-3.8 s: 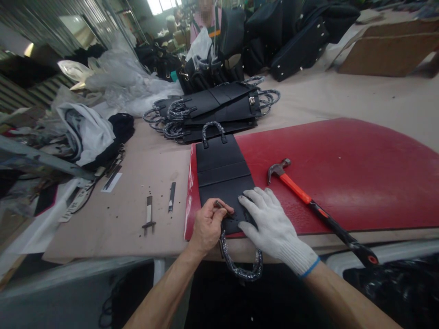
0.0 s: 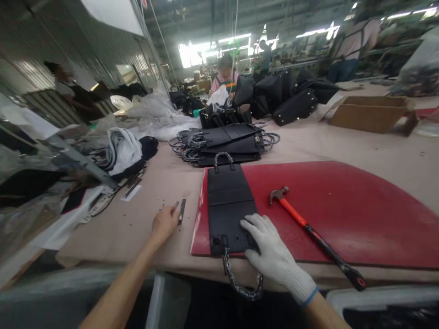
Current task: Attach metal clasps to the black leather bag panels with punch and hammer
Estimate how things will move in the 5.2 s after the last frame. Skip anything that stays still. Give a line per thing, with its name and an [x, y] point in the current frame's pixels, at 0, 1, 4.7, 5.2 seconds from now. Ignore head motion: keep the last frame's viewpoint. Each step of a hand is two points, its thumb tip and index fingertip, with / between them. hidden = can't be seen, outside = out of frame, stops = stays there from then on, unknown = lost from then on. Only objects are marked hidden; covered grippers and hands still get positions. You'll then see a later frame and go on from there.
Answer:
black leather bag panel with handles: [232, 205] [242, 247] hidden hidden
left hand: [177, 210]/[177, 211] [216, 239]/[219, 251] unknown

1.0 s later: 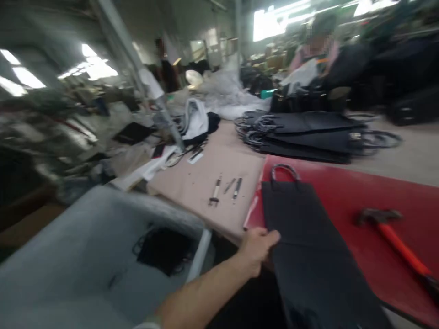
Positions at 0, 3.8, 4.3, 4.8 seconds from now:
claw hammer with orange and black handle: [410, 259] hidden hidden [390, 229]
black leather bag panel with handles and clasp: [312, 123] hidden hidden [294, 189]

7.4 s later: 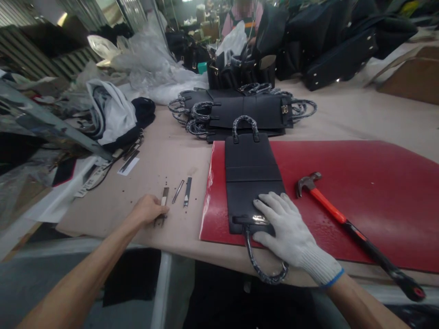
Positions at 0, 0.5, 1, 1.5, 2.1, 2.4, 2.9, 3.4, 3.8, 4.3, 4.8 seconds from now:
claw hammer with orange and black handle: [338, 217] [338, 217] [338, 217] [338, 217] [338, 217] [338, 217] [338, 217] [338, 217] [338, 217] [341, 219] [420, 218]
two-pronged flat metal punch: [164, 201] [176, 200] [215, 205] [217, 205] [218, 206] [218, 205] [224, 213] [228, 213] [233, 211] [233, 208] [240, 211]
left hand: [169, 209]/[160, 210] [187, 201]/[184, 200] [228, 211]/[225, 204] [230, 212]/[228, 208] [230, 213]/[228, 208] [229, 213]/[230, 209] [234, 217]/[236, 214] [236, 217]/[238, 214] [237, 218]/[241, 213] [238, 218]/[242, 212] [239, 220]/[245, 216]
right hand: [258, 230]/[254, 202] [257, 230]/[254, 202] [257, 230]/[255, 203] [257, 230]/[256, 202] [257, 229]/[256, 203] [257, 230]/[255, 203] [256, 229]/[255, 203] [256, 229]/[256, 203] [260, 226]/[259, 207] [348, 227]/[352, 218] [403, 228]/[364, 219]

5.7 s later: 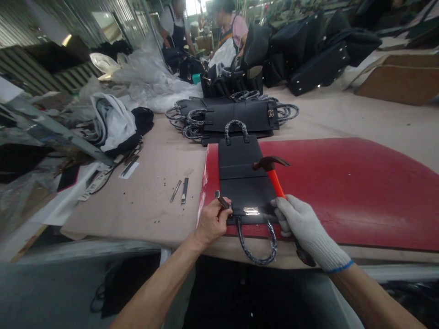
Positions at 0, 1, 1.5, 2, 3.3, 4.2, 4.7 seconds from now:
claw hammer with orange and black handle: [280, 194] [291, 213] [298, 214] [311, 200] stops
two-pronged flat metal punch: [223, 201] [232, 198] [232, 202] [230, 202] [212, 201] [252, 204] [258, 209]
left hand: [228, 209]/[232, 204] [232, 210]/[235, 209] [232, 211]/[235, 210] [231, 210]/[235, 208] [223, 207]/[226, 204] [265, 209]/[267, 205] [268, 212]/[271, 207]
right hand: [274, 200]/[277, 207] [293, 218]/[297, 227] [292, 218]/[305, 232] [311, 202]/[314, 212] [282, 218]/[274, 203] stops

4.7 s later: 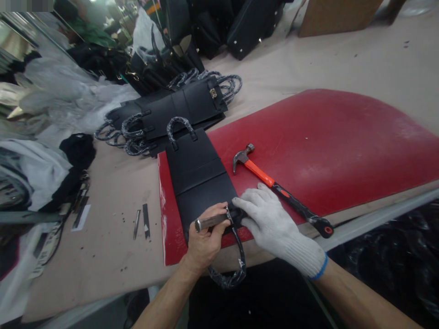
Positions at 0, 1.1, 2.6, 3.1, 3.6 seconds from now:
two-pronged flat metal punch: [213, 220] [212, 218] [216, 222] [218, 226] [218, 228]
right hand: [244, 216]/[233, 203] [244, 216]/[234, 203] [245, 215]/[234, 201] [271, 196]/[271, 180] [276, 189]/[271, 178]

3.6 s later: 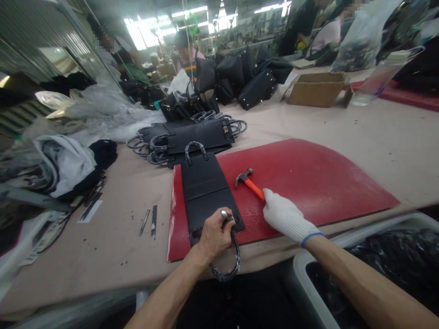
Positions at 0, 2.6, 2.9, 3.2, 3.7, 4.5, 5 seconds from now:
claw hammer with orange and black handle: [262, 196] [276, 203] stops
two-pronged flat metal punch: [227, 217] [166, 208] [112, 232] [109, 234] [109, 247] stops
left hand: [230, 221]/[233, 219] [181, 208]/[181, 212] [120, 235]/[118, 247] [134, 235]/[134, 236] [197, 236]/[200, 237] unknown
right hand: [267, 205]/[263, 197] [234, 229]/[231, 215] [234, 219]/[230, 207] [234, 223]/[228, 213] [228, 221]/[227, 224] [236, 223]/[231, 234] [226, 230]/[220, 227]

